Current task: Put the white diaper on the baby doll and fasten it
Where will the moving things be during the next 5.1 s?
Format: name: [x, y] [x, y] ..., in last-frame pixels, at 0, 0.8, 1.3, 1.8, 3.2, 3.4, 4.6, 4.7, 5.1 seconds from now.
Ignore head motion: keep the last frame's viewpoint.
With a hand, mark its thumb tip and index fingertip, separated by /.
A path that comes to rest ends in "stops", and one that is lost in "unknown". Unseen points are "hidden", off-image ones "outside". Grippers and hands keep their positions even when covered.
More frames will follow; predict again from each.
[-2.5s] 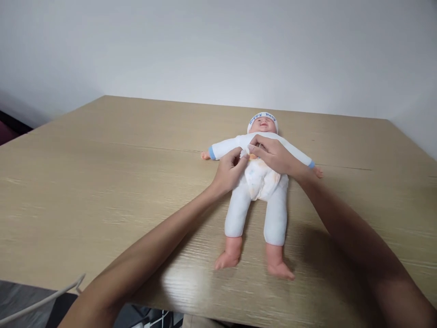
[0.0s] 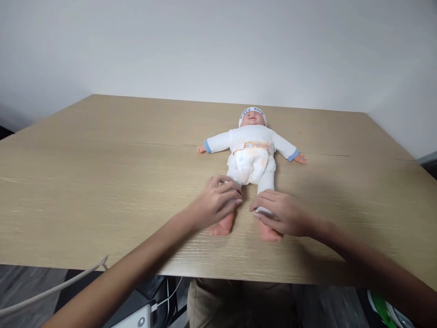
left hand: [239, 200]/[240, 202] [245, 179]/[238, 181] [244, 179]/[234, 181] [244, 178]/[228, 166] [243, 177]/[238, 173] [245, 178]/[243, 175] [248, 172]/[244, 181] [247, 171]/[244, 180] [245, 171]/[245, 169]
right hand: [259, 210]/[256, 213] [258, 189]/[253, 181] [252, 193]/[254, 182] [261, 180]/[273, 176] [260, 183]/[264, 183] [261, 183]/[264, 183] [257, 179]/[274, 186] [257, 179]/[274, 186] [258, 178]/[268, 179]

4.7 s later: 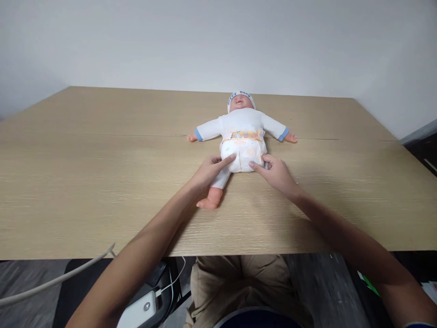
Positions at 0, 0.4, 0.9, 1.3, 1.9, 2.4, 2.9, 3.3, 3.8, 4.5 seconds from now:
left hand: [239, 155]/[237, 165] [237, 155]/[238, 154] [235, 155]/[235, 155] [235, 156]/[235, 154] [236, 156]/[236, 154] [235, 156]/[235, 153] [235, 156]/[236, 154] [235, 156]/[236, 155] [236, 156]/[236, 156] [227, 154]/[224, 158]
right hand: [249, 163]/[266, 170] [250, 162]/[260, 163] [256, 158]/[270, 152] [253, 158]/[258, 159] [255, 157]/[260, 160] [253, 159]/[254, 159] [252, 159]/[256, 163] [249, 163]/[252, 162] [246, 166]/[251, 164] [262, 166]/[262, 162]

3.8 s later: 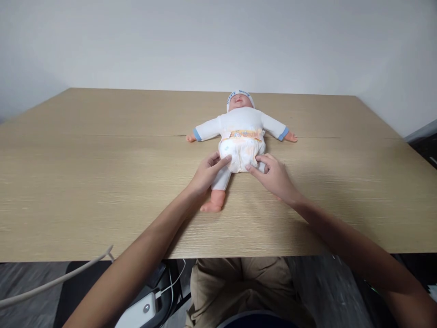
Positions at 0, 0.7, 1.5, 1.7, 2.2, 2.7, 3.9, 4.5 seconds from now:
baby doll in white outfit: [242, 141] [242, 141] [240, 146] [240, 145] [257, 168] outside outside outside
white diaper: [242, 152] [241, 153] [241, 153] [241, 153] [265, 183] outside outside outside
left hand: [235, 156]/[235, 156] [225, 154]/[223, 158] [211, 132]/[203, 132] [216, 135]/[208, 137] [223, 170]/[215, 172] unknown
right hand: [245, 166]/[250, 164] [262, 166]/[262, 162] [272, 136]/[275, 131] [267, 136]/[272, 137] [276, 158]/[276, 154] [325, 326]/[302, 284] [303, 300]/[298, 296] outside/[288, 297]

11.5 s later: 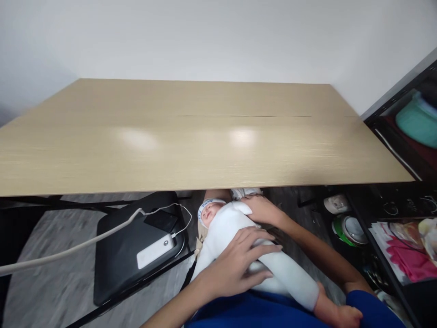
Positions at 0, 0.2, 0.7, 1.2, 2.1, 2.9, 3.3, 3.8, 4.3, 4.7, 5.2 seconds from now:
baby doll in white outfit: [246, 248] [247, 246] [242, 255] [248, 259] [253, 196] [238, 132] [235, 112] [233, 107] stops
left hand: [270, 275]/[279, 252] [225, 250]/[231, 246] [216, 265]/[211, 249] [199, 259]/[198, 229] [215, 181]/[199, 179] [215, 128]/[204, 129] [216, 112]/[202, 111] [211, 113]/[202, 108] [201, 115]/[197, 109] [200, 115]/[196, 109] [197, 114]/[193, 115]
right hand: [243, 213]/[241, 208] [242, 212]/[241, 209] [237, 211]/[235, 210] [260, 198]/[249, 189] [278, 176]/[282, 170] [267, 130]/[270, 126] [262, 113]/[265, 109] [259, 115]/[264, 108] [266, 113]/[269, 109] [269, 117]/[270, 109] [273, 116]/[277, 114]

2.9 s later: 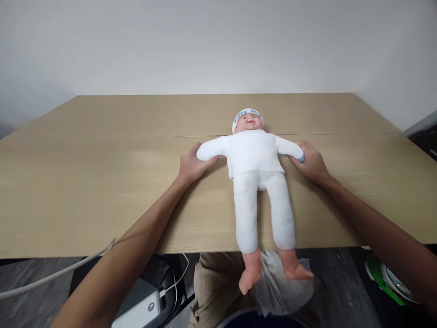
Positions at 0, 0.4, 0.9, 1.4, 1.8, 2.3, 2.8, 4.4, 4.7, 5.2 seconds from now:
baby doll in white outfit: [256, 170] [249, 140] [246, 133] [246, 131] [247, 132] [247, 131] [247, 131] [251, 132] stops
white diaper: [281, 287] [281, 287] [281, 287] [281, 287] [281, 287] [281, 287] [281, 287] [281, 288] outside outside
left hand: [221, 155]/[207, 153] [222, 131]/[206, 129] [217, 132]/[206, 125] [204, 134]/[200, 127] [203, 134]/[199, 127] [199, 133]/[194, 134] [195, 137]/[194, 134] [275, 270]/[271, 276] outside outside/[258, 306]
right hand: [288, 154]/[290, 148] [278, 130]/[281, 125] [275, 133]/[281, 124] [284, 130]/[287, 124] [287, 135]/[288, 124] [292, 133]/[297, 131] [294, 134]/[296, 133] [280, 254]/[283, 252] [298, 305]/[291, 287] [296, 303]/[293, 288]

